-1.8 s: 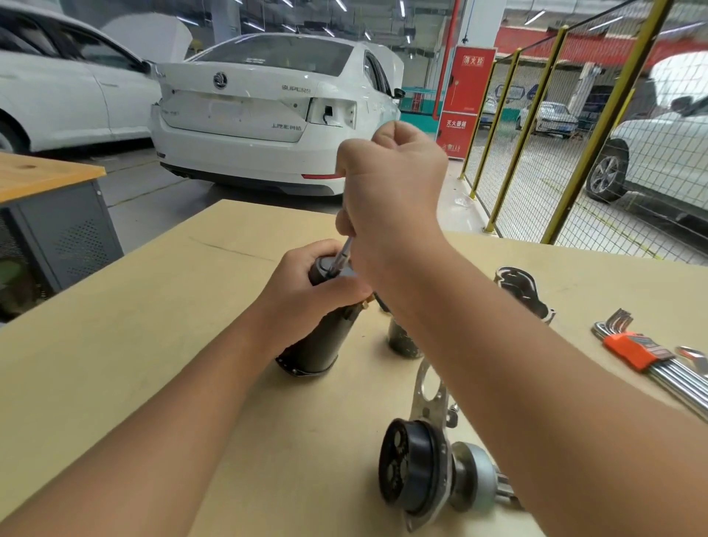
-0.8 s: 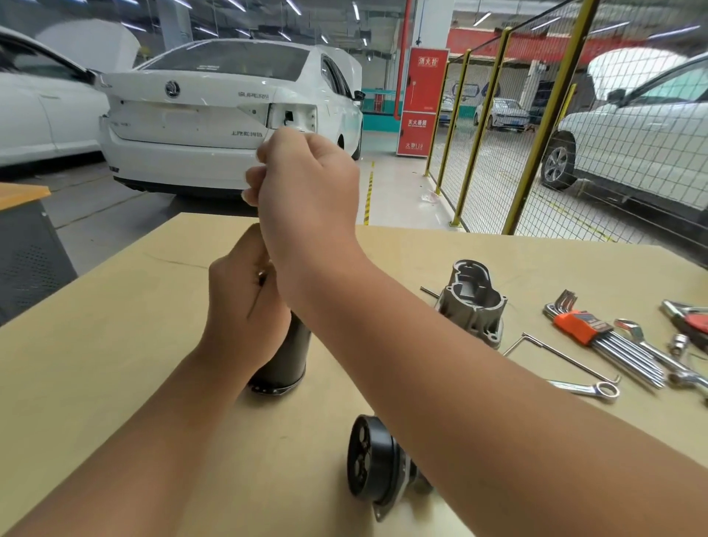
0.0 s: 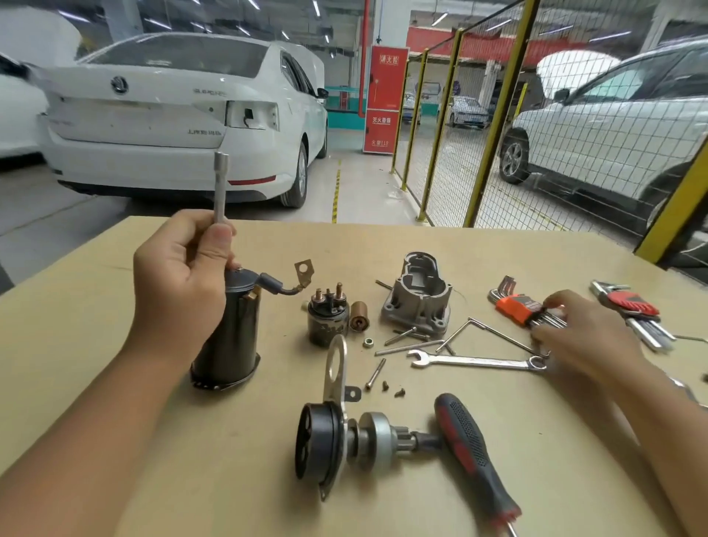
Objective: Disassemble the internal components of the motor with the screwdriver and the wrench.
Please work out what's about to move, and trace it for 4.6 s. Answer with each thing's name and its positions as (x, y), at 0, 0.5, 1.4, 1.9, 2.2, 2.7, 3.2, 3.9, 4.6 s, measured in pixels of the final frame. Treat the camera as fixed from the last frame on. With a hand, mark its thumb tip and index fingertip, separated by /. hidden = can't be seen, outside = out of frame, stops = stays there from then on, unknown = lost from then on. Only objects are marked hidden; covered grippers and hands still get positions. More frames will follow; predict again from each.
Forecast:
black cylindrical motor housing: (230, 330) (256, 327) (293, 307) (296, 311) (293, 310) (287, 310) (288, 310) (285, 310) (282, 327)
steel socket extension bar: (220, 205) (229, 201) (288, 206) (303, 212) (293, 207) (290, 209) (295, 207) (302, 208) (299, 227)
long offset ring wrench: (574, 333) (603, 340) (694, 294) (666, 309) (619, 342) (589, 343) stops
red and black screwdriver: (485, 482) (485, 482) (485, 482) (485, 482) (485, 482) (485, 482) (486, 481) (520, 332) (508, 326)
left hand: (217, 220)/(232, 228) (228, 224)/(245, 245) (285, 233)/(301, 238) (297, 234)/(301, 234) (298, 238)/(302, 239) (299, 247)/(295, 235) (300, 248)/(298, 241) (295, 253)/(303, 233) (292, 157)/(301, 189)
right hand: (536, 333)/(543, 314) (602, 334)/(608, 342) (682, 283)/(676, 286) (651, 293)/(642, 293) (597, 337)/(601, 340) (604, 325)/(601, 326) (447, 460)/(502, 439) (493, 310)/(522, 322) (287, 133)/(267, 180)

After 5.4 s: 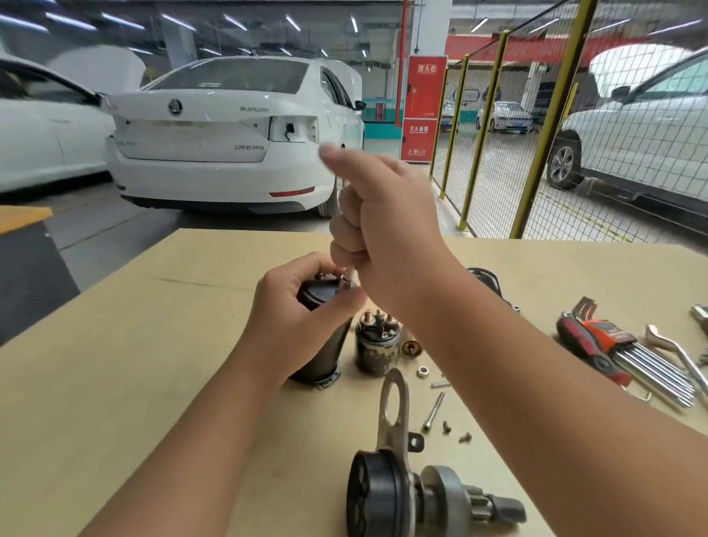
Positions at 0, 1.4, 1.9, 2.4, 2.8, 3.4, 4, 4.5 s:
black cylindrical motor housing: (324, 332) (320, 334) (323, 334) (321, 337) (318, 341) (321, 338) (311, 344) (302, 349)
steel socket extension bar: (347, 271) (344, 281) (349, 264) (350, 266) (351, 268) (357, 247) hidden hidden
left hand: (365, 289)/(357, 279) (361, 309)/(343, 295) (348, 275)/(360, 279) (356, 278)/(371, 287) (348, 284)/(352, 285) (352, 270)/(358, 272) (326, 287)/(324, 299) (326, 290)/(307, 290)
right hand: (323, 158)/(365, 199) (309, 169)/(359, 206) (336, 146)/(352, 198) (326, 141)/(385, 180) (305, 150)/(374, 176) (337, 155)/(352, 193) (367, 134)/(343, 198) (304, 147)/(315, 199)

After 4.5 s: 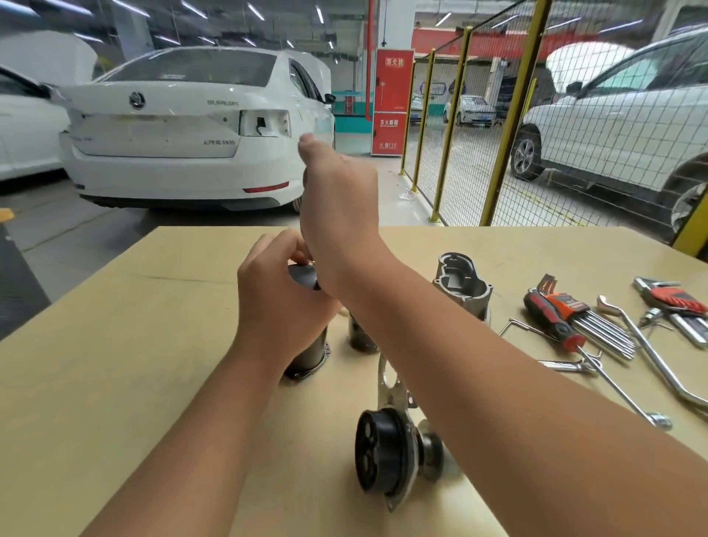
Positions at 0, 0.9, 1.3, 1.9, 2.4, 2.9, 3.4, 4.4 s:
black cylindrical motor housing: (308, 327) (302, 329) (332, 302) (308, 346) (285, 373) (276, 340) (282, 306) (278, 305)
steel socket extension bar: hidden (349, 248) (369, 294) (371, 320) (360, 333) (437, 289) (504, 357) (514, 375)
left hand: (326, 273)/(310, 273) (342, 268)/(334, 279) (390, 330)/(368, 268) (333, 370)/(345, 328) (310, 385)/(330, 369) (315, 345)/(316, 299) (320, 285)/(280, 239) (301, 310)/(230, 288)
right hand: (302, 144)/(316, 191) (341, 214)/(375, 225) (378, 285)/(402, 294) (410, 297)/(410, 308) (379, 315)/(386, 316) (435, 289)/(450, 298) (517, 360)/(543, 378) (517, 387)/(517, 385)

